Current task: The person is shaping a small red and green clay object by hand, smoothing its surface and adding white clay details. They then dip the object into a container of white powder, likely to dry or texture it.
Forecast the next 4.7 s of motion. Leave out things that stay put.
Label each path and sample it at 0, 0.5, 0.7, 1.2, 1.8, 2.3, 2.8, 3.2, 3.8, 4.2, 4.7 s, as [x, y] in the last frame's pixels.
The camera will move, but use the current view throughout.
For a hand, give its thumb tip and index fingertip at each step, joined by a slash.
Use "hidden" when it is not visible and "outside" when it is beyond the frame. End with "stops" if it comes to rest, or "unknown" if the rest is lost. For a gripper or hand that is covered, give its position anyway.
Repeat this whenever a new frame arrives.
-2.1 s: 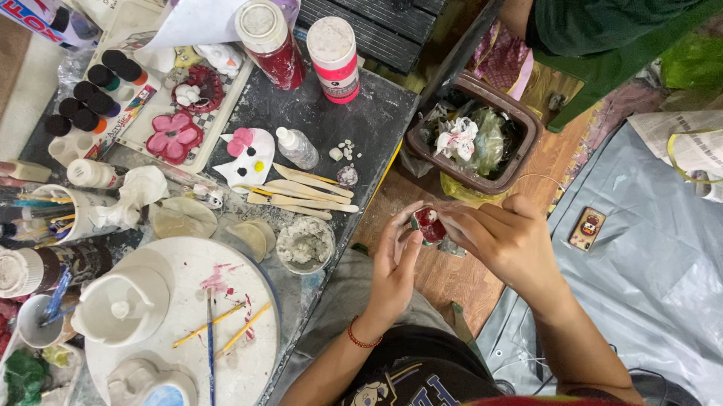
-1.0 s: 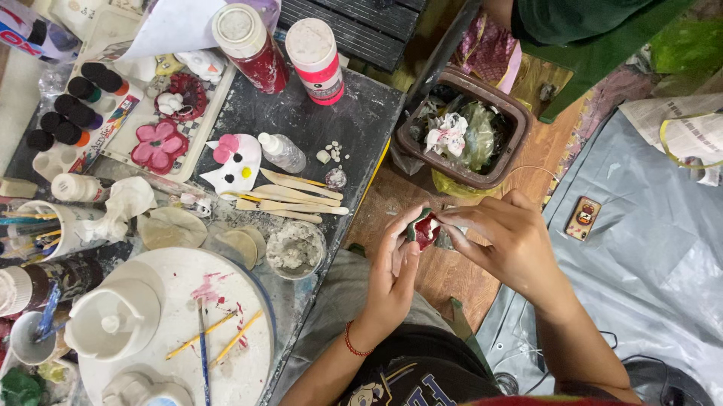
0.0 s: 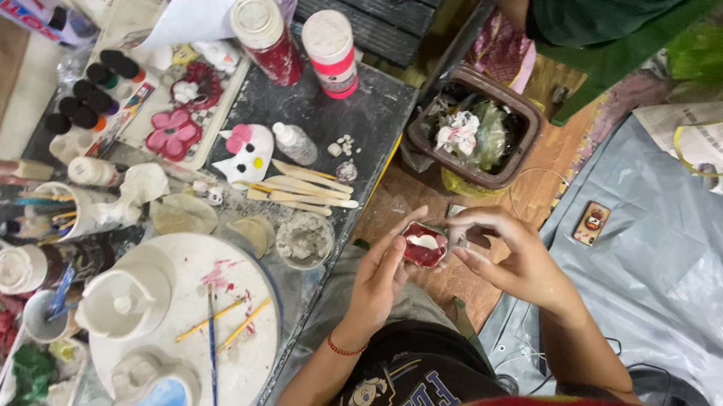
small red and green clay piece: [424, 246] [420, 239] [419, 236] [421, 241] [422, 242] [429, 225] [444, 191] [435, 208] [432, 213] [429, 214] [426, 219]
left hand: [400, 238]/[425, 213] [428, 268]/[419, 212] [431, 266]/[413, 207] [432, 269]/[413, 213] [439, 269]/[413, 214] [444, 251]/[419, 203] [456, 209]/[440, 175] [444, 222]/[429, 192] [438, 224]/[423, 203] [439, 228]/[420, 197] [419, 231]/[422, 210]
right hand: [464, 253]/[459, 223] [450, 246]/[450, 232] [445, 239]/[448, 223] [454, 243]/[446, 225] [449, 240]/[445, 226] [473, 212]/[471, 205] [485, 186]/[486, 170] [455, 208]/[460, 195] [450, 208]/[455, 197] [452, 212]/[455, 197] [448, 220]/[450, 206]

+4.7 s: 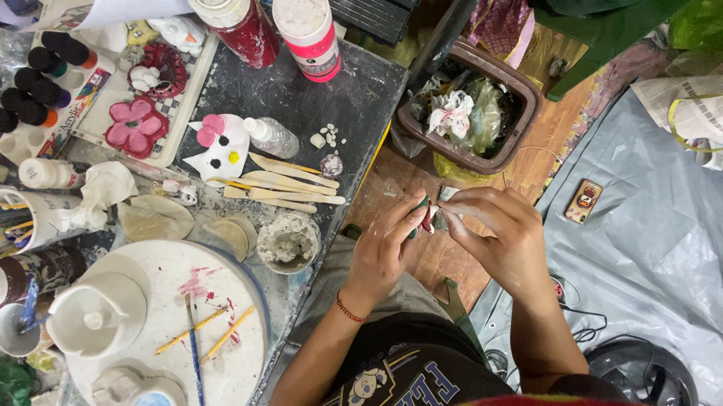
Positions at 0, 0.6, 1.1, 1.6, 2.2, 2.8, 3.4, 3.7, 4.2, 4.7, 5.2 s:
small red and green clay piece: [423, 218] [424, 223] [423, 223] [425, 228] [425, 226] [423, 226] [425, 226] [426, 224] [426, 225] [428, 230] [443, 169]
left hand: [415, 229]/[418, 210] [435, 248]/[409, 200] [440, 246]/[409, 201] [436, 253]/[408, 208] [441, 252]/[410, 206] [442, 251]/[408, 207] [443, 251]/[410, 207] [445, 248]/[410, 206] [443, 254]/[416, 203] [439, 262]/[414, 208] [458, 187]/[437, 149]
right hand: [447, 219]/[449, 204] [451, 217]/[453, 212] [448, 219]/[456, 207] [453, 226]/[458, 213] [448, 222]/[458, 213] [448, 221]/[455, 210] [451, 221]/[454, 213] [452, 218]/[458, 207] [452, 222]/[460, 213] [462, 219]/[468, 214] [505, 138]/[513, 137]

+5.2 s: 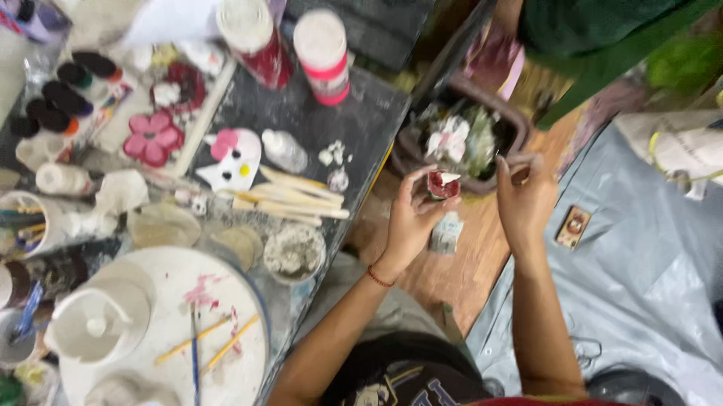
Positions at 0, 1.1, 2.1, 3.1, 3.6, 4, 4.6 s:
small red and green clay piece: [443, 185] [430, 217] [421, 236] [431, 223] [448, 232] [445, 244] [441, 248]
left hand: [457, 202]/[436, 166] [437, 233]/[431, 215] [429, 230]/[434, 237] [455, 246]/[428, 200] [421, 228]/[444, 204] [429, 237]/[449, 217] [430, 243]/[444, 221]
right hand: [502, 156]/[509, 156] [453, 231]/[460, 214] [445, 245]/[450, 232] [476, 198]/[481, 188] [464, 233]/[470, 210] [461, 243]/[459, 228] [456, 245]/[454, 232]

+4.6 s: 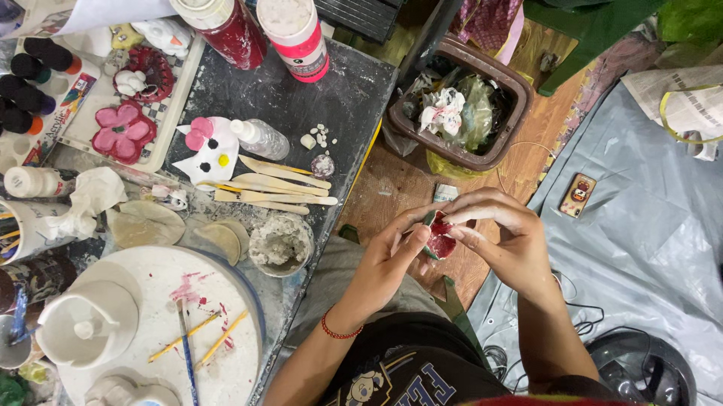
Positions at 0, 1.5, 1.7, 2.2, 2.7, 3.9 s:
small red and green clay piece: [438, 236] [437, 234] [435, 232] [434, 234] [436, 213] [431, 213]
left hand: [426, 232]/[441, 208] [432, 237]/[439, 209] [435, 234]/[438, 207] [432, 232]/[442, 209] [425, 216]/[433, 188] [429, 222]/[429, 192]
right hand: [453, 232]/[452, 219] [455, 238]/[448, 221] [460, 241]/[450, 225] [446, 233]/[449, 215] [500, 151]/[509, 118] [439, 219]/[443, 198]

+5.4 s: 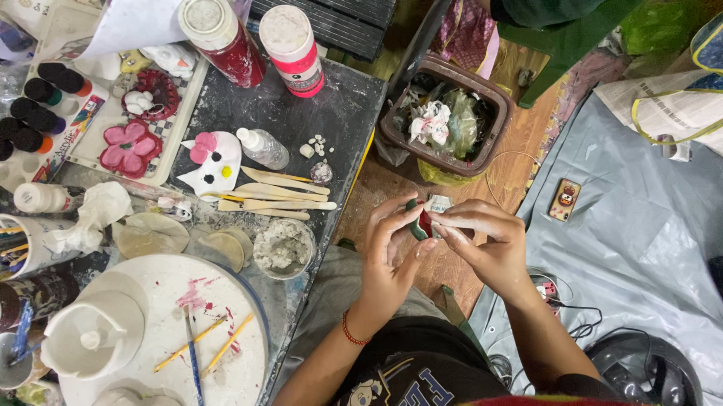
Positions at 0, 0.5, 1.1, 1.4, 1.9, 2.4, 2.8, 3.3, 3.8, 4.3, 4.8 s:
left hand: [434, 244]/[422, 209] [430, 245]/[414, 208] [433, 243]/[417, 211] [428, 238]/[419, 213] [424, 241]/[386, 199] [423, 244]/[379, 212] [424, 243]/[393, 224] [426, 241]/[394, 220] [425, 244]/[390, 212] [427, 240]/[399, 206] [427, 242]/[404, 200]

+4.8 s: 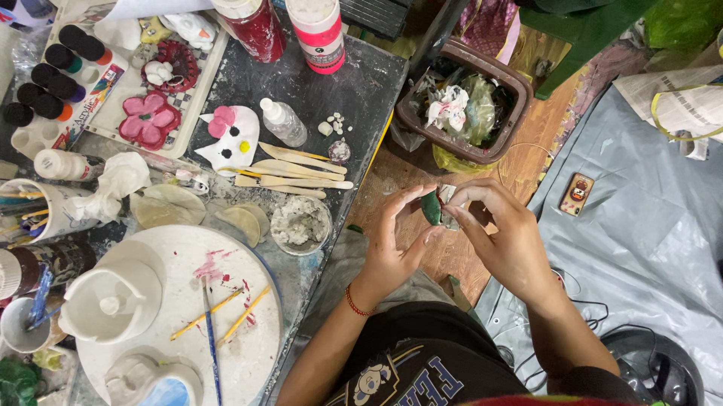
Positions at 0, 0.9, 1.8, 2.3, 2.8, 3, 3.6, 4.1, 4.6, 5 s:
small red and green clay piece: [433, 208] [441, 181] [426, 165] [419, 167] [417, 178] [417, 178] [417, 178] [427, 183] [430, 192] [414, 192]
left hand: [440, 231]/[419, 187] [447, 201]/[441, 167] [434, 184]/[413, 146] [424, 190]/[404, 148] [424, 200]/[408, 167] [424, 200]/[408, 167] [422, 201]/[400, 159] [422, 206]/[406, 163] [419, 215]/[418, 176] [395, 202]/[404, 170]
right hand: [452, 215]/[457, 200] [455, 189]/[461, 175] [488, 141]/[498, 138] [433, 182]/[440, 168] [433, 190]/[436, 177] [431, 191]/[435, 177] [436, 189]/[441, 179] [476, 163]/[483, 131] [440, 203]/[434, 172] [417, 207]/[424, 178]

